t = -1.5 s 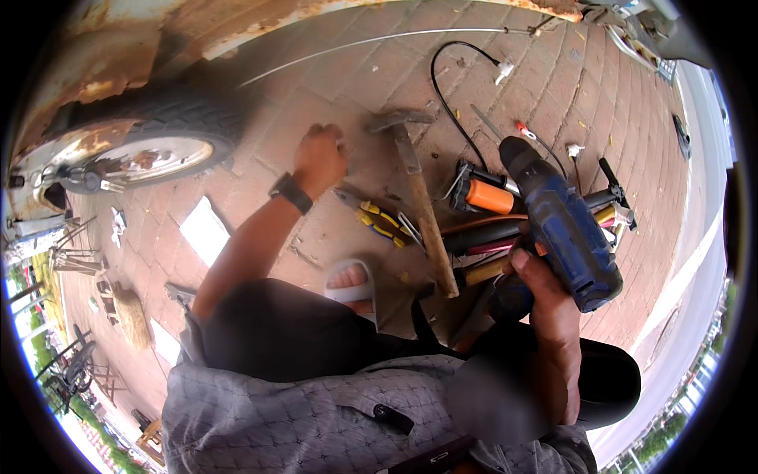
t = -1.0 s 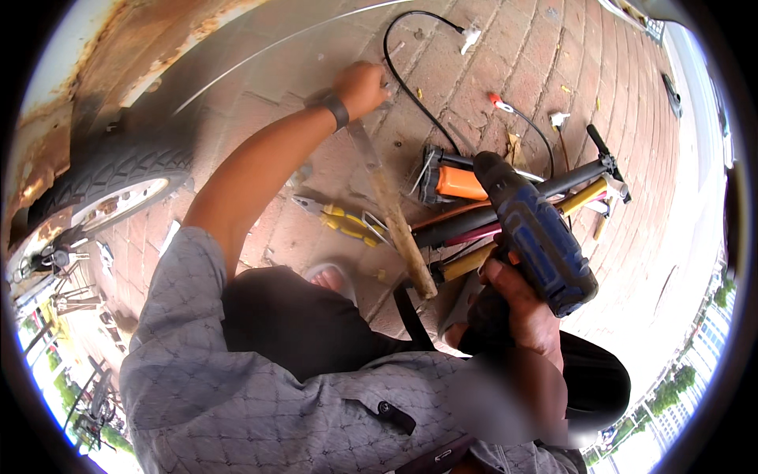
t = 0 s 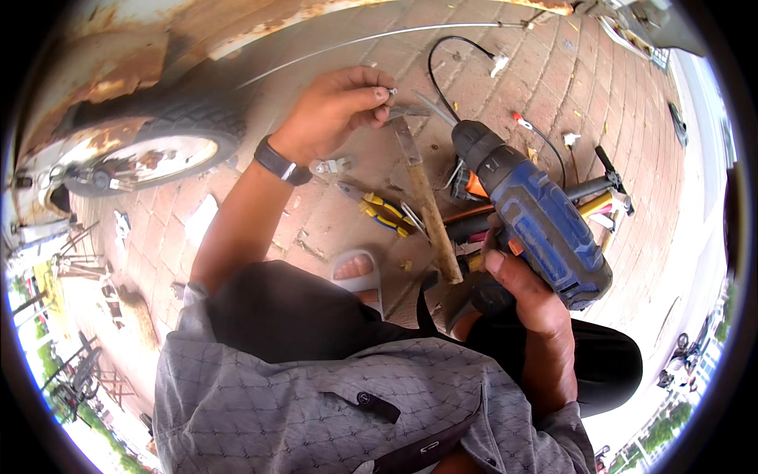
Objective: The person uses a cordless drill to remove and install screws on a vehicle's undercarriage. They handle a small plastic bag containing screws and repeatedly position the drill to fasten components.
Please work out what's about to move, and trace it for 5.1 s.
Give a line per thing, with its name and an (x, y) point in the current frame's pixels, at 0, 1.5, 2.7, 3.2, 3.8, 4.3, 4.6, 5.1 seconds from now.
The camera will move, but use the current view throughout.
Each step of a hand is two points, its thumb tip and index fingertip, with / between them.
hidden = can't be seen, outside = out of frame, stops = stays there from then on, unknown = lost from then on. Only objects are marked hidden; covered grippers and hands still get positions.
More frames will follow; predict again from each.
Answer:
blue cordless drill: (535, 219) (531, 215) (580, 193) (679, 192) (680, 176) (679, 177) (683, 186) (680, 184)
small metal latch: (332, 165) (332, 165) (357, 93) outside outside outside outside outside
small silver screw: (392, 91) (350, 94) (372, 26) outside hidden outside outside outside
left hand: (380, 91)/(394, 85) (318, 90)/(360, 82) (338, 111)/(338, 95) outside outside outside outside unknown
right hand: (485, 260)/(500, 235) (494, 274)/(481, 218) (544, 254)/(526, 184) (638, 264)/(618, 168) (655, 228)/(626, 144) (647, 235)/(616, 148) (657, 241)/(624, 151) (650, 240)/(618, 151)

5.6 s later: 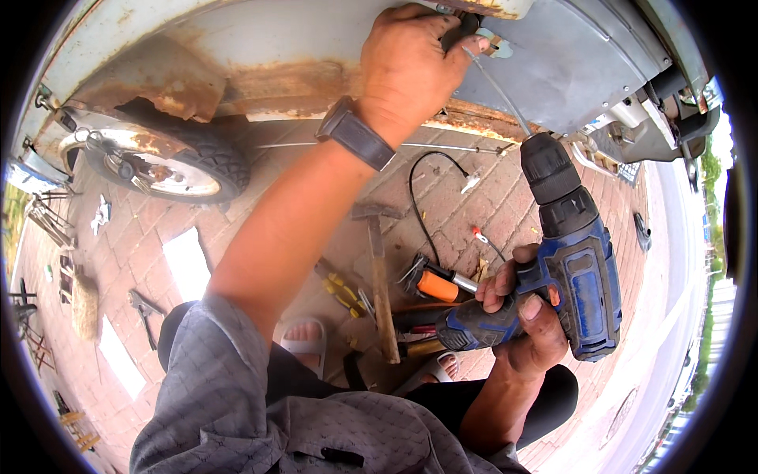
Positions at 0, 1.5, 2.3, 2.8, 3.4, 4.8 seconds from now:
blue cordless drill: (576, 261) (534, 210) (529, 203) (513, 203) (503, 203) (502, 204)
small silver screw: (468, 52) (470, 17) stops
left hand: (488, 47)/(460, 22) (489, 45)/(470, 33) (492, 51)/(466, 32) (495, 55)/(468, 34) stops
right hand: (532, 303)/(522, 244) (459, 227)/(500, 186) (448, 214)/(489, 174) (441, 212)/(470, 197) (438, 213)/(466, 197) (434, 218)/(460, 199)

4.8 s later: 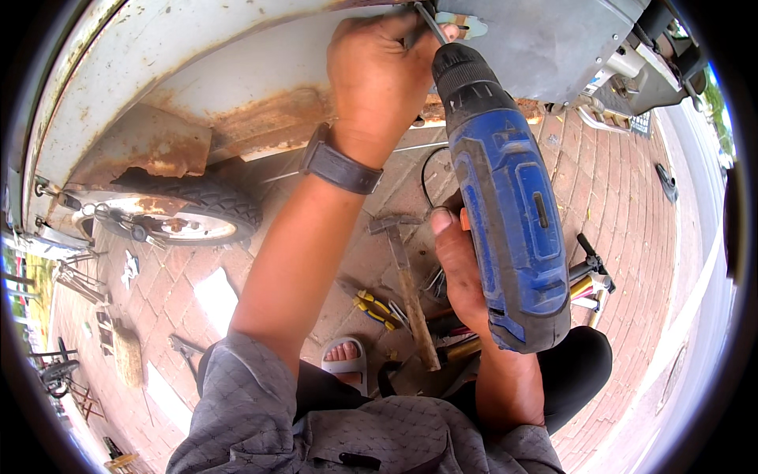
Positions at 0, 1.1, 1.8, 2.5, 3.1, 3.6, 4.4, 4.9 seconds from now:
blue cordless drill: (505, 201) (487, 223) (489, 216) (499, 223) (497, 223) (486, 218) stops
left hand: (464, 34)/(436, 24) (464, 34)/(438, 23) (466, 37)/(439, 35) (470, 35)/(445, 31) (464, 34)/(442, 32) (464, 33)/(444, 34) (466, 32)/(447, 37) (465, 33)/(445, 41)
right hand: (434, 231)/(459, 205) (426, 251)/(449, 224) (426, 233)/(459, 198) (427, 250)/(456, 225) (438, 239)/(466, 213) (441, 230)/(471, 202) (441, 229)/(473, 192) (443, 230)/(475, 193)

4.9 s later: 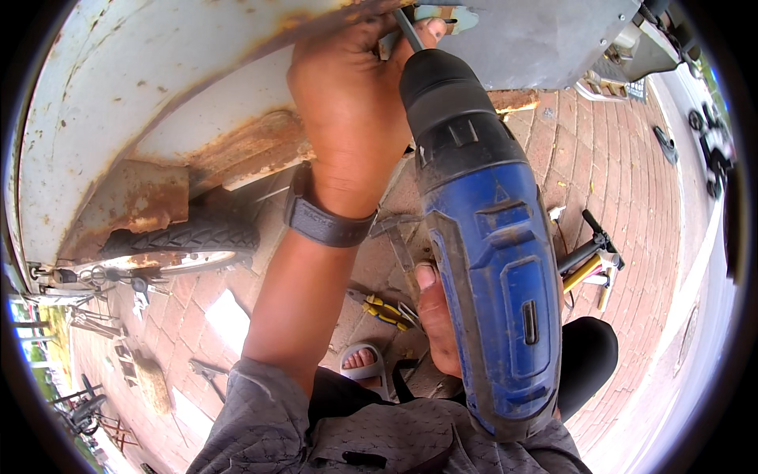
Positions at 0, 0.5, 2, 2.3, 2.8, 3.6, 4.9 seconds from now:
left hand: (450, 28)/(426, 38) (451, 26)/(428, 33) (450, 27)/(426, 54) (449, 25)/(431, 42) (450, 26)/(431, 43) (452, 27)/(432, 37) (453, 27)/(433, 37)
right hand: (444, 264)/(476, 220) (440, 269)/(473, 223) (432, 274)/(462, 233) (435, 273)/(465, 237) (430, 274)/(452, 261) (427, 275)/(453, 264) (437, 271)/(467, 230)

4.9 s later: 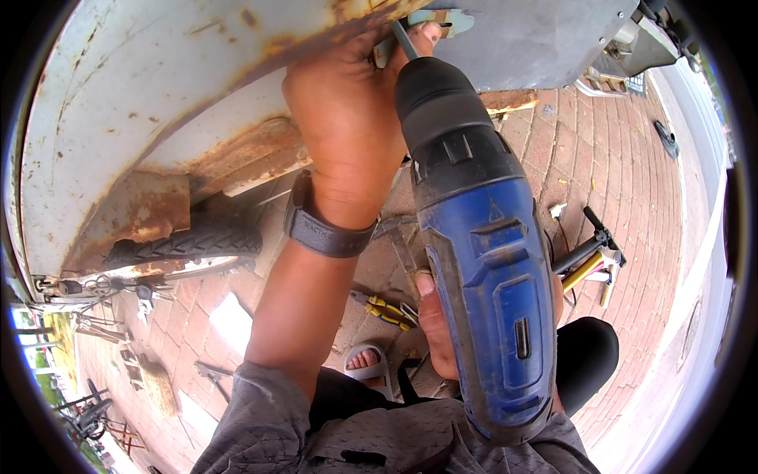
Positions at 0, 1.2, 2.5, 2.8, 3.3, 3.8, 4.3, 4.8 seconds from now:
blue cordless drill: (483, 255) (547, 217) (546, 274) (545, 282) (556, 286) (550, 294) (550, 286) (548, 279)
small metal latch: (445, 21) (418, 17) (433, 17) (430, 17) (426, 18) (421, 23) (421, 14) (350, 167)
left hand: (447, 31)/(427, 41) (397, 33)/(387, 16) (416, 26)/(389, 11) (417, 29)/(382, 13) (424, 35)/(376, 5) (417, 40)/(373, 31) (416, 35)/(384, 27) (387, 3)/(391, 3)
right hand: (435, 275)/(464, 235) (466, 247)/(499, 208) (480, 298)/(499, 278) (479, 307)/(504, 278) (497, 311)/(515, 291) (494, 323)/(509, 304) (499, 312)/(514, 297) (502, 302)/(513, 294)

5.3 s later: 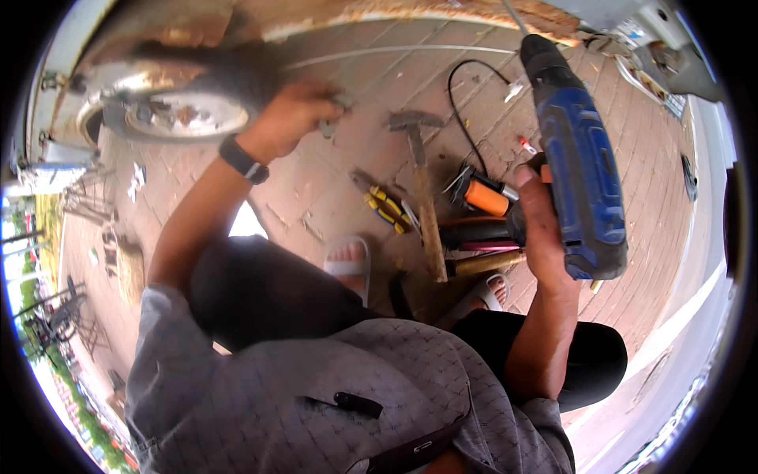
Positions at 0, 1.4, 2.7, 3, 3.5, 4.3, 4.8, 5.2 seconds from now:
blue cordless drill: (574, 166) (435, 191) (424, 205) (412, 206) (533, 164) (606, 137) (592, 125) (590, 120)
small metal latch: (335, 113) (298, 153) (298, 153) (298, 153) (298, 153) hidden hidden hidden
small silver screw: hidden hidden hidden hidden (353, 23) outside outside outside
left hand: (333, 107)/(342, 99) (295, 192)/(295, 188) (306, 224)/(303, 222) (295, 195)/(295, 195) (341, 26)/(359, 20) outside outside outside
right hand: (516, 181)/(536, 158) (407, 222)/(425, 215) (403, 240)/(413, 229) (394, 243)/(400, 222) (463, 218)/(483, 184) (541, 182)/(549, 120) (526, 167)/(533, 111) (529, 174)/(540, 116)

